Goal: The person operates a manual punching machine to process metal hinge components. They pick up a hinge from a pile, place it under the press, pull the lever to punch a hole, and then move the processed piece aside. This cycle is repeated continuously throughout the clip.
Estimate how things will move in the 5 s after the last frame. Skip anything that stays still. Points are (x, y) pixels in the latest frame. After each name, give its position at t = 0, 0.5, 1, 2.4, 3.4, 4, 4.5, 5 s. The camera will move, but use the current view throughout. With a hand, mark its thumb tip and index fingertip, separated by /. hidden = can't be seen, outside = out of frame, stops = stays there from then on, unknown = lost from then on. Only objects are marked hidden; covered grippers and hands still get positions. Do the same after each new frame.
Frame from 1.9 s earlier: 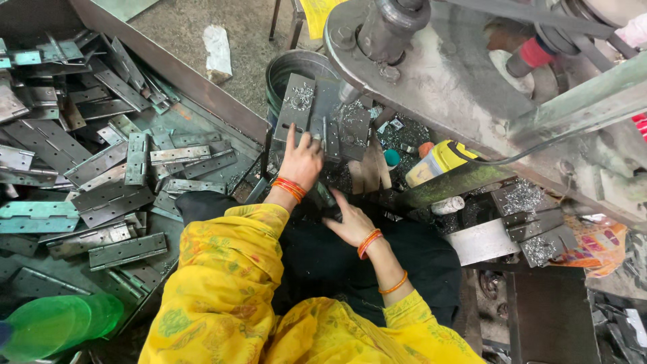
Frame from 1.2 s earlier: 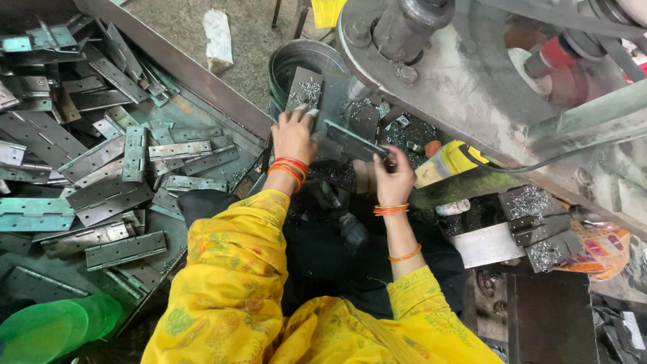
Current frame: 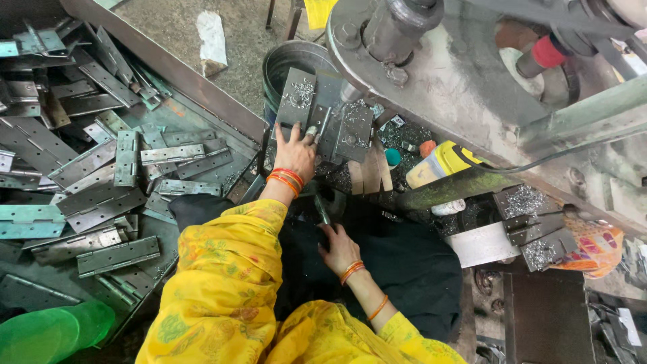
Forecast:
steel butt hinge: (323, 126) (320, 115) (326, 108) (324, 93) hidden hidden hidden hidden
steel butt hinge: (189, 188) (189, 188) (189, 188) (189, 188) (182, 193) (169, 179) (171, 202) (160, 204)
black-handled press lever: (322, 213) (321, 212) (324, 203) (323, 214) (316, 197) (320, 196) stops
left hand: (312, 160)/(315, 140) (315, 142)/(313, 132) (320, 137)/(318, 129) (325, 130)/(319, 112) (200, 191)/(210, 175) (169, 174)/(158, 158) (206, 209)/(197, 191) (180, 211)/(140, 197)
right hand: (320, 250)/(322, 227) (321, 246)/(324, 220) (327, 229)/(331, 207) (319, 240)/(321, 220) (328, 215)/(329, 199) (325, 218)/(326, 203) stops

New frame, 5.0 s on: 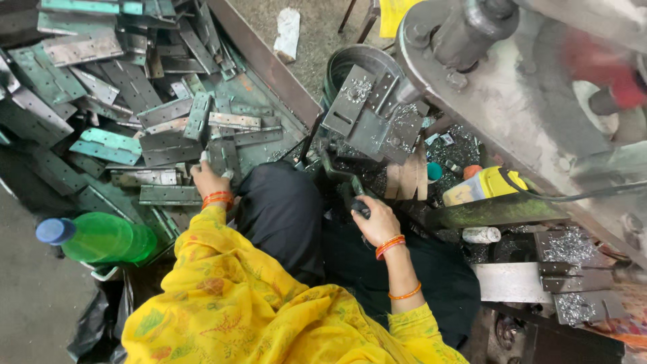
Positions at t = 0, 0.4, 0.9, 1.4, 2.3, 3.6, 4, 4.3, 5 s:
steel butt hinge: (215, 162) (222, 141) (379, 118) (380, 106) (375, 102) (380, 93) (388, 93) (387, 89) (369, 127)
black-handled press lever: (355, 190) (352, 184) (357, 190) (357, 190) (348, 205) (360, 189) (356, 211) (357, 202) (356, 195)
left hand: (229, 174)/(200, 153) (232, 150)/(205, 134) (354, 172)/(366, 148) (351, 147)/(365, 136) (361, 135)/(359, 129) (373, 131)/(373, 114) (376, 122)/(379, 106) (374, 121)/(375, 107) (353, 152)/(357, 137)
right hand: (353, 212)/(358, 198) (352, 209)/(356, 196) (351, 213)/(358, 197) (351, 221)/(356, 202) (343, 234)/(349, 211) (360, 206)/(366, 190) (346, 238)/(353, 217) (350, 233)/(356, 208) (351, 217)/(360, 196)

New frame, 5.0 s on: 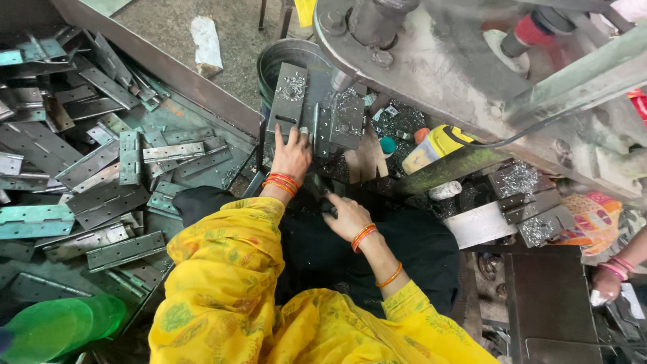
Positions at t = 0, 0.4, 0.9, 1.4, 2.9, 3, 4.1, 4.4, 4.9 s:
steel butt hinge: (315, 126) (318, 135) (328, 131) (320, 127) (319, 100) (320, 101) (317, 91) (315, 88) (315, 78)
left hand: (307, 152)/(307, 137) (303, 148)/(308, 130) (298, 127)/(293, 101) (315, 159)/(311, 132) (314, 129)/(311, 121) (315, 127)/(312, 120) (319, 129)/(313, 116) (319, 121)/(313, 110) (319, 115)/(311, 98)
right hand: (324, 216)/(326, 193) (330, 197)/(336, 178) (351, 150)/(356, 140) (325, 181)/(328, 155) (322, 229)/(322, 207) (323, 226)/(323, 203) (323, 214)/(325, 193) (327, 226)/(329, 204) (321, 223)/(323, 202)

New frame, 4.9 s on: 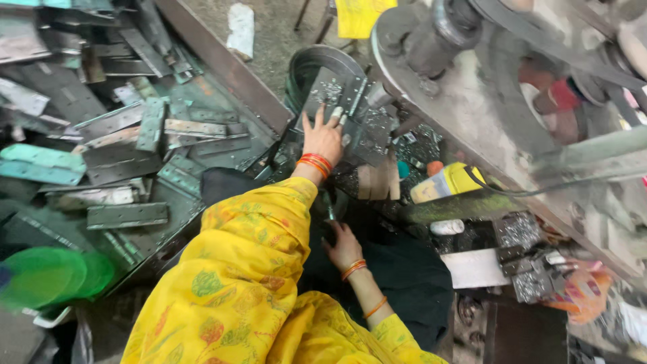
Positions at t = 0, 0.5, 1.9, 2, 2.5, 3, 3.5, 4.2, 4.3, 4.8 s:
steel butt hinge: (182, 175) (174, 192) (327, 127) (352, 120) (351, 113) (353, 110) (347, 116) (349, 114) (352, 113) (353, 107)
left hand: (349, 135)/(344, 117) (200, 207)/(197, 186) (322, 168)/(325, 140) (333, 186)/(340, 158) (329, 168)/(340, 147) (333, 157)/(333, 147) (335, 144)/(333, 136) (339, 140)/(342, 127) (336, 147)/(335, 139) (340, 137)/(341, 119)
right hand: (323, 241)/(329, 220) (333, 222)/(337, 206) (331, 225)/(335, 209) (332, 225)/(336, 208) (330, 234)/(335, 214) (328, 239)/(333, 218) (319, 247)/(325, 228) (317, 253)/(323, 231) (316, 250)/(322, 230) (334, 224)/(339, 204)

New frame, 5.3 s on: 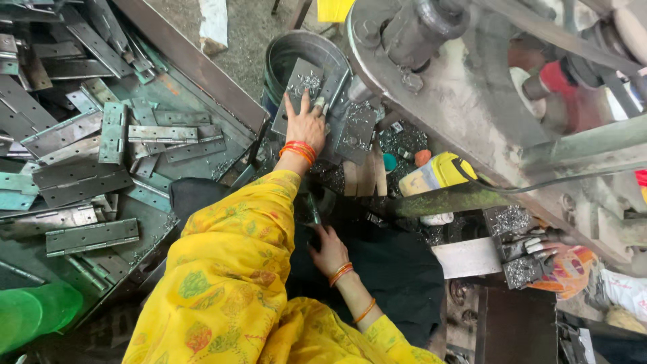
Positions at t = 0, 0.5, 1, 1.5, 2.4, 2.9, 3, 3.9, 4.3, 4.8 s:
steel butt hinge: (336, 91) (326, 113) (328, 113) (322, 135) (333, 142) (325, 138) (326, 133) (328, 121) stops
black-handled press lever: (313, 212) (317, 203) (320, 202) (322, 206) (329, 209) (329, 209) (329, 209) (320, 206) (323, 195) (320, 198)
left hand: (326, 125)/(322, 108) (313, 155)/(305, 149) (323, 145)/(317, 127) (315, 180)/(306, 165) (322, 144)/(322, 137) (306, 137)/(311, 110) (315, 154)/(316, 129) (320, 159)/(320, 137) (317, 160)/(323, 137) (323, 156)/(320, 138)
right hand: (310, 245)/(315, 223) (316, 228)/(320, 208) (319, 227)/(323, 206) (317, 228)/(320, 209) (353, 179)/(361, 163) (329, 173)/(329, 157) (326, 173)/(325, 155) (317, 238)/(320, 212) (321, 212)/(325, 194) (322, 219)/(323, 197)

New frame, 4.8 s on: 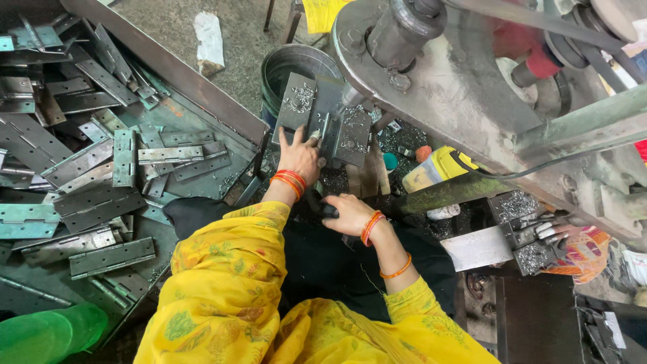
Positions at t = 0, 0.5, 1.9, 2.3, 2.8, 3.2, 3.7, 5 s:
left hand: (322, 161)/(318, 145) (320, 163)/(317, 146) (323, 161)/(318, 146) (316, 164)/(313, 155) (327, 147)/(321, 134) (320, 155)/(318, 137) (320, 156)/(318, 142) (322, 149)/(321, 143)
right hand: (325, 223)/(324, 201) (328, 223)/(327, 205) (328, 237)/(328, 216) (331, 218)/(329, 205) (324, 224)/(325, 206) (325, 224)/(326, 202) (329, 222)/(326, 204) (330, 232)/(328, 214)

